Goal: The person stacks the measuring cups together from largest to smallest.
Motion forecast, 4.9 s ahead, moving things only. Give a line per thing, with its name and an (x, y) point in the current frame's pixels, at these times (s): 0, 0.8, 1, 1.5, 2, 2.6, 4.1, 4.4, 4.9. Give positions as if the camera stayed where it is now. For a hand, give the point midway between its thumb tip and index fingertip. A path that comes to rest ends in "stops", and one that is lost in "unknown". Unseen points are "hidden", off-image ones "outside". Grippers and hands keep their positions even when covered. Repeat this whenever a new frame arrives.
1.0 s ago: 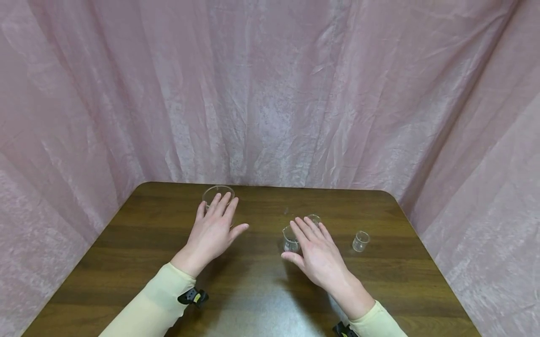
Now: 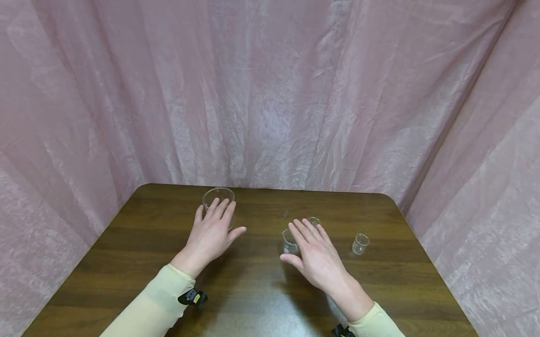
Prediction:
large clear glass beaker: (221, 207) (223, 210) (224, 212) (227, 216) (231, 221) stops
left hand: (238, 215) (239, 218) (241, 221) (242, 226) (245, 232) (240, 227) unknown

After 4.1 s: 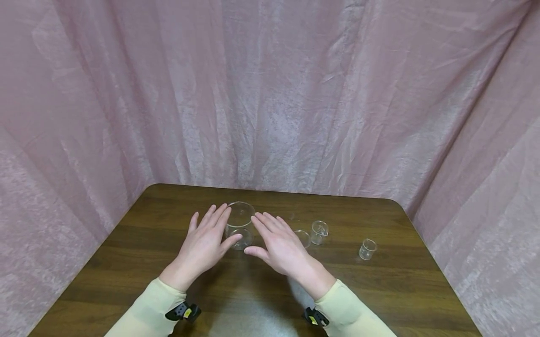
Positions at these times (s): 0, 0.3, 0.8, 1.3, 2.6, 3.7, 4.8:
large clear glass beaker: (240, 226) (240, 226) (240, 226) (240, 226) (245, 230) (253, 235) (258, 237)

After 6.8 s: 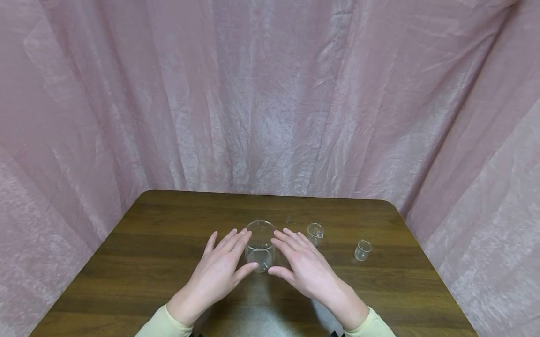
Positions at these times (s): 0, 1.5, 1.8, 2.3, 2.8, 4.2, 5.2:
large clear glass beaker: (261, 246) (263, 251) (263, 252) (263, 252) (263, 252) (267, 257) (267, 258)

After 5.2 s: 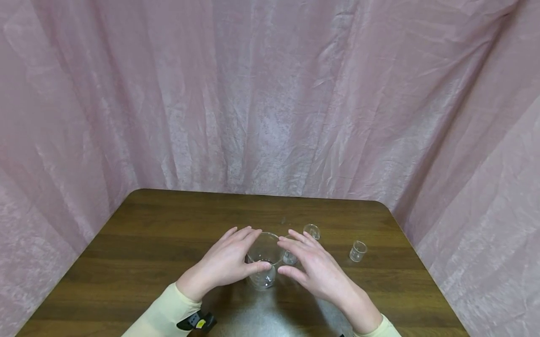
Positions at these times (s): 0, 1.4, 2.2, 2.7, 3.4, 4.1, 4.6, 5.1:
right hand: (277, 255) (280, 250) (294, 241) (291, 241) (288, 240) stops

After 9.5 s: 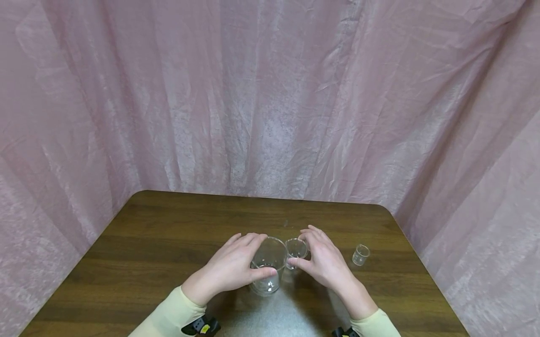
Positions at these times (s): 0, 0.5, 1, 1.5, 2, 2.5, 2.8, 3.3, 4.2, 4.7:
medium clear glass beaker: (295, 255) (297, 252) (299, 248) (299, 248) (300, 245) (300, 242) (300, 240) (295, 240) (282, 247) (278, 252)
right hand: (291, 250) (293, 248) (295, 245) (294, 245) (294, 243) (295, 240) (294, 239) (290, 238) (277, 244) (274, 249)

